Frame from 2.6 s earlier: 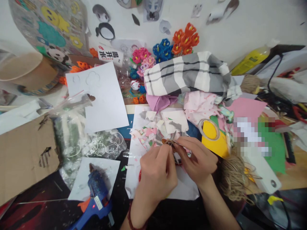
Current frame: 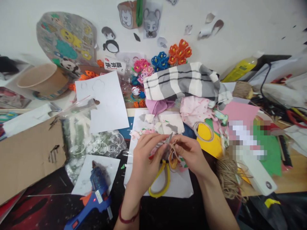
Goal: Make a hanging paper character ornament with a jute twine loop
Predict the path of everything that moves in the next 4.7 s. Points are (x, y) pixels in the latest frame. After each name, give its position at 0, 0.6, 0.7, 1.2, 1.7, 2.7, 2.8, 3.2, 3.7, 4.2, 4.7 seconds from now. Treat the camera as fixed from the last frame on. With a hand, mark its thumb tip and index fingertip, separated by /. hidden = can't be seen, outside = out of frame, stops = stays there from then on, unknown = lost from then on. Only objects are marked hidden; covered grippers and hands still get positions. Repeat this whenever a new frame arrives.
orange and brown paper character ornament: (173, 160) (172, 161) (172, 162) (173, 164) (173, 164) (175, 151) stops
left hand: (164, 144)/(170, 137) (168, 149)/(173, 149) (169, 149)/(174, 149) (168, 152)/(174, 150) (170, 152)/(174, 150) (163, 145)/(168, 150) (163, 146)/(167, 152) (163, 147)/(168, 155) (162, 146)/(163, 148) (165, 146)/(165, 150) (166, 146)/(167, 148)
right hand: (172, 145)/(171, 148) (172, 147)/(173, 149) (173, 148)/(173, 150) (173, 149)/(172, 149) (174, 148)/(172, 148) (169, 145)/(167, 143) (168, 146)/(165, 144) (169, 149)/(165, 145) (172, 146)/(166, 143) (171, 150)/(169, 139) (170, 152)/(168, 150)

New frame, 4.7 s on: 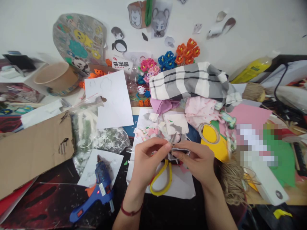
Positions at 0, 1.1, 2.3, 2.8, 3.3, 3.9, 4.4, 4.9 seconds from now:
orange and brown paper character ornament: (177, 153) (178, 154) (175, 149) (164, 165) (177, 159) stops
scissors with red and yellow handles: (161, 167) (161, 167) (161, 167) (161, 167) (161, 167) (163, 165) (150, 158) (167, 166)
loose ball of jute twine: (233, 182) (233, 182) (233, 182) (233, 182) (233, 182) (233, 182) (236, 183) (279, 217)
left hand: (169, 145)/(170, 147) (172, 146)/(171, 153) (152, 135)/(158, 146) (157, 169)/(158, 169) (150, 171)/(154, 168) (154, 175)/(154, 175) (151, 173)/(144, 168) (171, 186)/(161, 162)
right hand: (173, 152)/(172, 149) (176, 153)/(176, 152) (183, 144)/(180, 142) (176, 181)/(179, 164) (189, 165)/(188, 157) (227, 193)/(229, 187) (271, 206)/(267, 193) unknown

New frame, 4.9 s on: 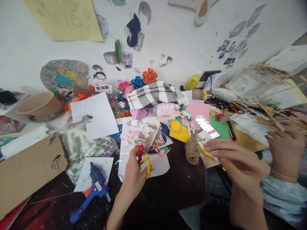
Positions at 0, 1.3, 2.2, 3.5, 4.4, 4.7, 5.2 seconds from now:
scissors with red and yellow handles: (146, 152) (148, 134) (117, 141) (117, 156) (133, 177) (144, 172) (169, 134)
loose ball of jute twine: (192, 151) (181, 141) (181, 141) (187, 145) (200, 140) (199, 137) (187, 137)
left hand: (150, 164)/(141, 151) (155, 126)/(166, 136) (125, 135)/(135, 144) (130, 152)/(136, 156) (142, 174)/(140, 172) (157, 168)/(148, 164) (181, 133)/(168, 132)
right hand: (214, 156)/(212, 156) (169, 115)/(178, 116) (209, 100)/(207, 105) (194, 135)/(193, 137) (221, 133)/(208, 122) (239, 121)/(216, 122) (219, 112)/(205, 113)

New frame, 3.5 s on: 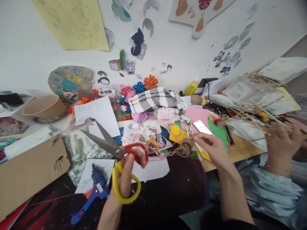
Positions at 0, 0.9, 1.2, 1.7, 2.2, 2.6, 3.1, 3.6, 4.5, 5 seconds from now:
scissors with red and yellow handles: (122, 156) (135, 178) (146, 173) (169, 137) (149, 140) (152, 143) (157, 157) (169, 147) (193, 139) (192, 140)
loose ball of jute twine: (186, 148) (198, 142) (197, 140) (187, 140) (178, 139) (180, 141) (183, 152) (183, 149) stops
left hand: (133, 152)/(139, 156) (144, 175)/(141, 173) (158, 169)/(149, 166) (180, 136)/(168, 135) (161, 137)/(152, 139) (164, 141)/(154, 142) (167, 154)/(158, 155) (174, 152)/(166, 144) (193, 144)/(189, 136) (190, 142)/(188, 139)
right hand: (193, 138)/(192, 140) (218, 136)/(206, 126) (233, 126)/(213, 126) (215, 117)/(203, 118) (195, 131)/(189, 125) (191, 142)/(188, 140) (190, 152)/(188, 142) (208, 135)/(206, 135) (210, 132)/(208, 132) (213, 130)/(211, 130)

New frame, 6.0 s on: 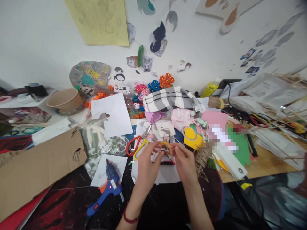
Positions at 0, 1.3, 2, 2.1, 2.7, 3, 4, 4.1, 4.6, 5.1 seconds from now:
short piece of jute twine: (168, 146) (163, 157) (170, 156) (169, 154) (173, 150) (179, 149) (184, 150) (183, 150) (182, 150) (172, 153)
left hand: (162, 150)/(161, 143) (163, 159)/(163, 159) (151, 160)/(153, 155) (146, 157)/(148, 151) (158, 162)/(158, 160) (155, 163)/(159, 161) (162, 174)/(166, 170) (152, 163)/(157, 159) (151, 150)/(152, 150) (163, 153)/(161, 151)
right hand: (175, 147)/(172, 145) (167, 163)/(162, 156) (174, 159)/(172, 158) (173, 158)/(171, 156) (177, 153)/(175, 151) (182, 151)/(180, 150) (188, 151)/(188, 150) (188, 151)/(187, 150) (187, 151)/(186, 149) (180, 156)/(178, 154)

